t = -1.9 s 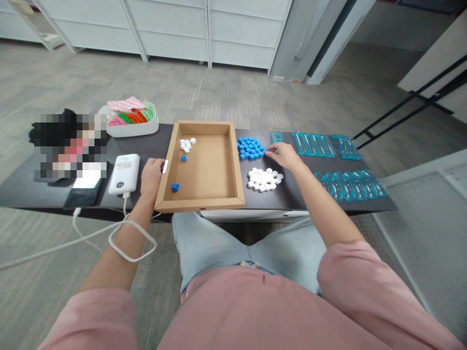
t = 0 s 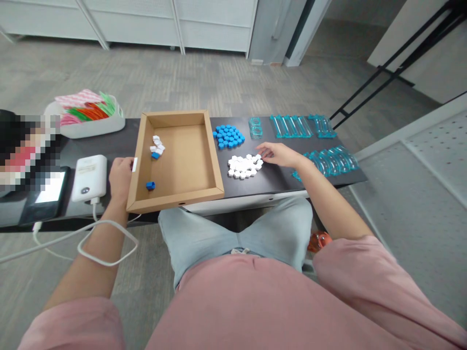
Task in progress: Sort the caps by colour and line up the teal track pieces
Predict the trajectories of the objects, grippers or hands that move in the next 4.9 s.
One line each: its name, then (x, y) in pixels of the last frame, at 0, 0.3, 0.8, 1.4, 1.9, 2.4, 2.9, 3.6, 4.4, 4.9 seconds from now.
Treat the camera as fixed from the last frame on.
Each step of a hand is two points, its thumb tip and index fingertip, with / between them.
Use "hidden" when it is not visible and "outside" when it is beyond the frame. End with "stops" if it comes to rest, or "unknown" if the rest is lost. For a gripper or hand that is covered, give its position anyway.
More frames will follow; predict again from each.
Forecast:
white cap: hidden hidden (163, 144) (232, 128) (257, 153) (253, 154) hidden hidden hidden hidden
white cap: hidden hidden hidden (161, 155) (161, 155) (161, 155) (161, 155) (176, 152) (261, 162) hidden
right hand: (261, 161)/(254, 153) (259, 150)/(252, 144) (172, 152)/(160, 149) (228, 132)/(228, 129) (255, 153)/(256, 151) (255, 161)/(255, 154) (234, 143)/(233, 139) (178, 154)/(175, 152) (263, 164)/(264, 157) (179, 153)/(175, 150)

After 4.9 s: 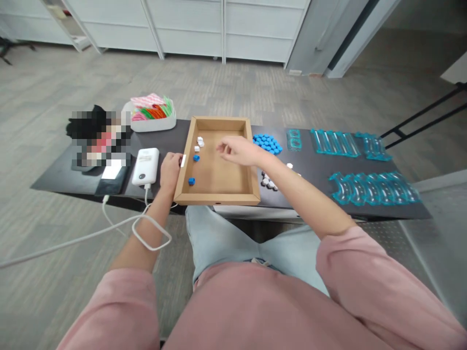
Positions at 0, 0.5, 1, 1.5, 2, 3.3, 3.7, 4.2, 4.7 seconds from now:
white cap: (196, 149) (196, 149) (196, 149) (196, 149) (196, 149) (196, 149) (197, 151) (293, 147) (308, 167)
blue cap: (196, 157) (217, 158) (278, 136) hidden hidden hidden hidden hidden hidden
right hand: (220, 156)/(216, 153) (220, 163)/(216, 158) (276, 139)/(277, 133) (274, 133)/(268, 128) (191, 183)/(194, 183) (256, 131)/(255, 133) (199, 154)/(198, 152) (286, 153)/(290, 146) (304, 168)/(305, 165)

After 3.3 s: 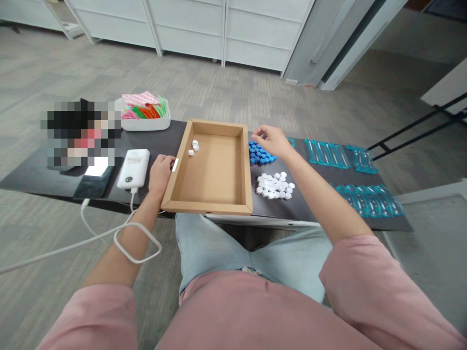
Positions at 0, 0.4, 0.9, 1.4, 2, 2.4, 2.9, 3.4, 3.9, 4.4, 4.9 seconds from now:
white cap: (191, 153) (191, 154) (288, 157) (301, 176) (287, 178) hidden hidden hidden hidden hidden hidden
white cap: (196, 148) (196, 148) (196, 148) (196, 148) (196, 148) (196, 148) (196, 146) (264, 147) (288, 176) hidden hidden
white cap: (195, 143) (195, 143) (195, 143) (195, 143) (195, 143) (195, 143) (195, 143) (195, 143) (195, 143) (195, 143) (210, 153)
right hand: (253, 138)/(251, 139) (193, 157)/(192, 155) (282, 162)/(285, 154) (298, 178)/(299, 174) (288, 174)/(285, 174) (284, 161)/(283, 162) (196, 149)/(195, 145) (260, 146)/(260, 145) (288, 173)/(293, 175) (215, 157)/(216, 151) (209, 157)/(208, 154)

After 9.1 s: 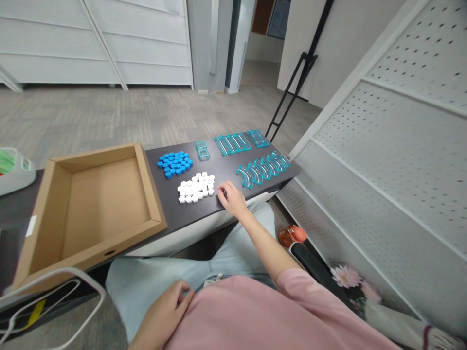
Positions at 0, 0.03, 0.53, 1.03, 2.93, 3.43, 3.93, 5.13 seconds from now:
smartphone: outside outside outside outside hidden (112, 271) (107, 261) (105, 262)
right hand: (216, 192)/(210, 193) (216, 192)/(210, 194) (215, 194)/(211, 198) (216, 194)/(215, 199) (210, 210)/(214, 216) (127, 328)/(122, 286) (113, 307)/(118, 265) (133, 268)/(127, 235)

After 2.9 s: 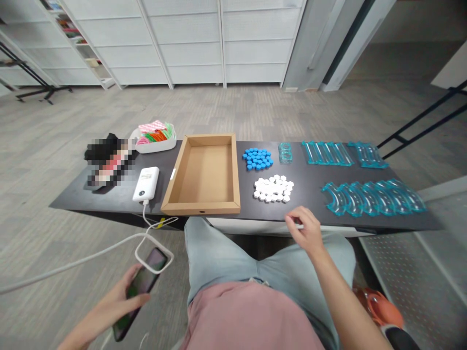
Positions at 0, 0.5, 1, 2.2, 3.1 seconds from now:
right hand: (282, 217)/(283, 225) (201, 273)/(203, 240) (198, 251)/(204, 223) (215, 233)/(216, 206) (219, 221)/(213, 196)

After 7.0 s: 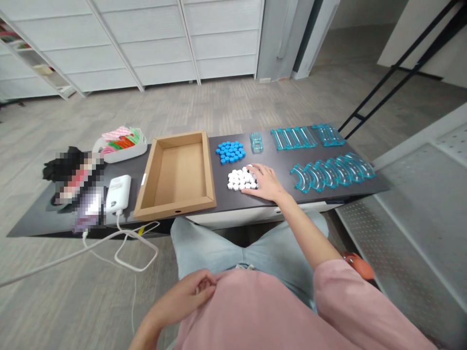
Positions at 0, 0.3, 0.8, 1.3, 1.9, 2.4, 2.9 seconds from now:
bunch of curved teal track pieces: (309, 177) (309, 177) (303, 175) (289, 173) (201, 152) (177, 154) (177, 154)
left hand: (215, 287)/(213, 291) (238, 268)/(235, 270) unknown
right hand: (242, 190)/(245, 166) (284, 176)/(287, 162) (293, 181)/(296, 172) (289, 177)/(289, 165) (205, 159)/(203, 147) (215, 157)/(212, 145) (340, 171)/(349, 163)

